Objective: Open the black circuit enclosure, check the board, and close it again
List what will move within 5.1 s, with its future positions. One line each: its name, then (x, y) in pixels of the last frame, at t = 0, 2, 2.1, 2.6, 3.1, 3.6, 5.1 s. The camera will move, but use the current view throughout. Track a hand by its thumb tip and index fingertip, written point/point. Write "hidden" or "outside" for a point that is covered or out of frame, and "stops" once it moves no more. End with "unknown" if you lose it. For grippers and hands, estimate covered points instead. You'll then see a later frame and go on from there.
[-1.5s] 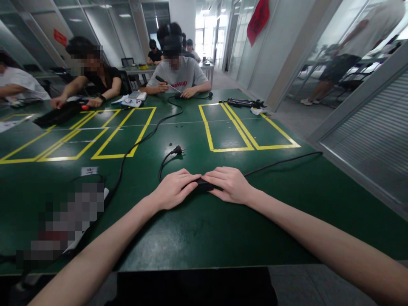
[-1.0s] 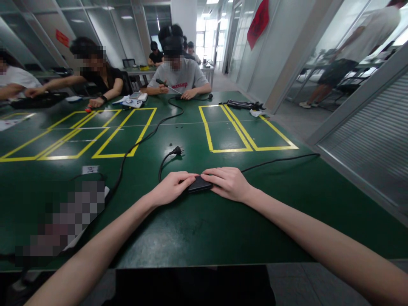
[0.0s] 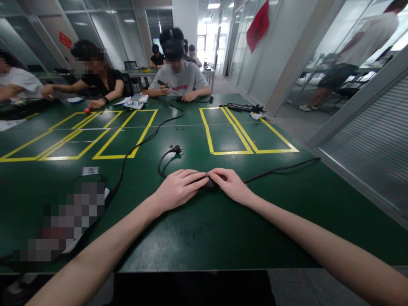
black enclosure lid: (209, 182) hidden hidden hidden hidden (201, 180) (198, 172)
black enclosure base: (209, 187) hidden hidden (271, 152) (242, 172) (204, 199) (206, 204)
circuit board with power cord: hidden hidden hidden hidden hidden (208, 190) (203, 184)
left hand: (199, 188)/(209, 180) (195, 186)/(200, 181) (195, 187)/(200, 181) (195, 187)/(199, 183) (195, 188)/(199, 185) (198, 192)/(200, 179) (197, 191)/(194, 174)

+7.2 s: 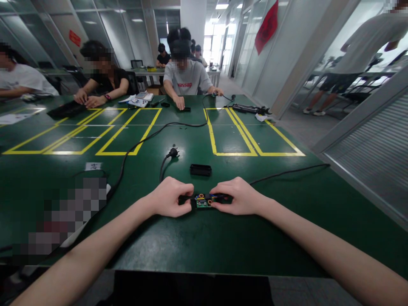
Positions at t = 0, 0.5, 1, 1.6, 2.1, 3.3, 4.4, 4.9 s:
black enclosure lid: (201, 170) (201, 170) (201, 170) (201, 170) (201, 170) (205, 173) (205, 179) (204, 184)
black enclosure base: (205, 207) (206, 199) (203, 194) (205, 192) (204, 188) stops
circuit board with power cord: (204, 201) (207, 194) (203, 190) (204, 188) (203, 184) (204, 184) (204, 184) hidden
left hand: (187, 202)/(186, 203) (192, 197)/(192, 198) (187, 191)/(186, 193) (188, 188)/(193, 189) (188, 183)/(192, 186) (196, 192)/(197, 164) (196, 192)/(196, 174) (198, 189)/(192, 181)
right hand: (212, 204)/(210, 199) (217, 196)/(216, 192) (216, 189)/(215, 190) (216, 182)/(219, 188) (215, 181)/(215, 184) (212, 177)/(207, 169) (213, 179)/(208, 176) (213, 188)/(209, 182)

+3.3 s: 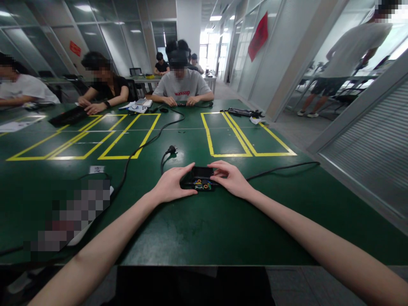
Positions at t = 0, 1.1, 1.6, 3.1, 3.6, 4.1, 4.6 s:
black enclosure lid: (203, 172) (203, 177) (202, 180) (203, 181) (200, 182) (203, 183) (209, 182)
left hand: (195, 192)/(196, 166) (196, 192)/(195, 175) (197, 189)/(192, 182) (202, 189)/(203, 178) (197, 177)/(200, 182) (202, 188)/(204, 176) (203, 189)/(210, 180)
right hand: (211, 178)/(205, 170) (211, 179)/(207, 176) (212, 187)/(208, 182) (211, 187)/(205, 179) (212, 185)/(201, 180) (208, 177)/(204, 183) (208, 179)/(206, 180)

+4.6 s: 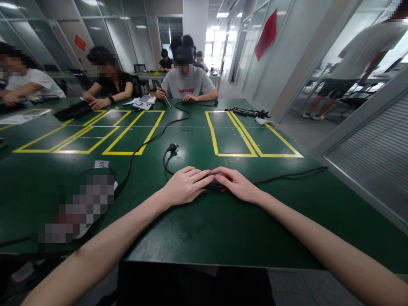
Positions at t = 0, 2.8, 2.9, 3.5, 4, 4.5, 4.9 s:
black enclosure lid: (214, 181) hidden hidden (204, 179) (205, 169) stops
black enclosure base: (214, 188) hidden hidden (208, 212) (207, 192) stops
circuit board with power cord: hidden hidden hidden (211, 194) (210, 184) stops
left hand: (206, 188)/(214, 179) (201, 190)/(207, 183) (202, 189)/(207, 182) (209, 207)/(204, 190) (206, 199)/(209, 172) (205, 193)/(206, 181) (200, 185)/(200, 185)

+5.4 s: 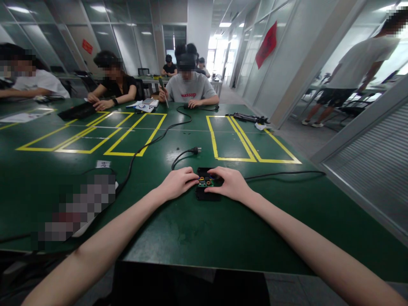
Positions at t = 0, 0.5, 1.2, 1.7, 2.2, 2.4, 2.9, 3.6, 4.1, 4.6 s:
black enclosure base: (208, 196) (208, 196) (208, 196) (208, 196) (206, 193) (205, 192) (205, 191) (205, 185) stops
circuit board with power cord: (206, 182) (205, 182) (205, 180) (205, 190) (205, 189) (205, 188) (205, 187) (205, 183) stops
left hand: (198, 182)/(198, 181) (197, 181)/(197, 181) (197, 178)/(197, 178) (197, 185)/(196, 188) (196, 186)/(195, 188) (192, 188)/(195, 188) (192, 185)/(193, 189) (197, 188)/(199, 172) (197, 188)/(197, 171) (196, 188)/(198, 163)
right hand: (203, 191)/(205, 176) (208, 192)/(206, 177) (213, 182)/(210, 175) (218, 189)/(215, 191) (217, 189)/(216, 190) (216, 190)/(216, 189) (215, 190)/(215, 190) (215, 174)/(212, 170) stops

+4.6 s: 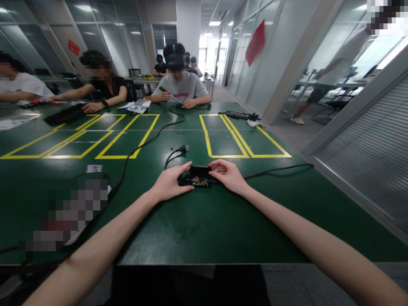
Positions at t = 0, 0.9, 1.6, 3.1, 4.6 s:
black enclosure lid: (200, 171) (200, 172) (199, 174) (201, 178) (212, 165)
black enclosure base: (201, 185) (201, 185) (201, 185) (202, 185) (212, 168)
left hand: (191, 187)/(193, 162) (192, 187)/(194, 168) (193, 187)/(195, 171) (198, 184)/(198, 179) (197, 185)/(203, 169)
right hand: (208, 173)/(208, 168) (209, 174)/(207, 169) (209, 177)/(207, 173) (202, 188)/(199, 179) (215, 169)/(221, 169)

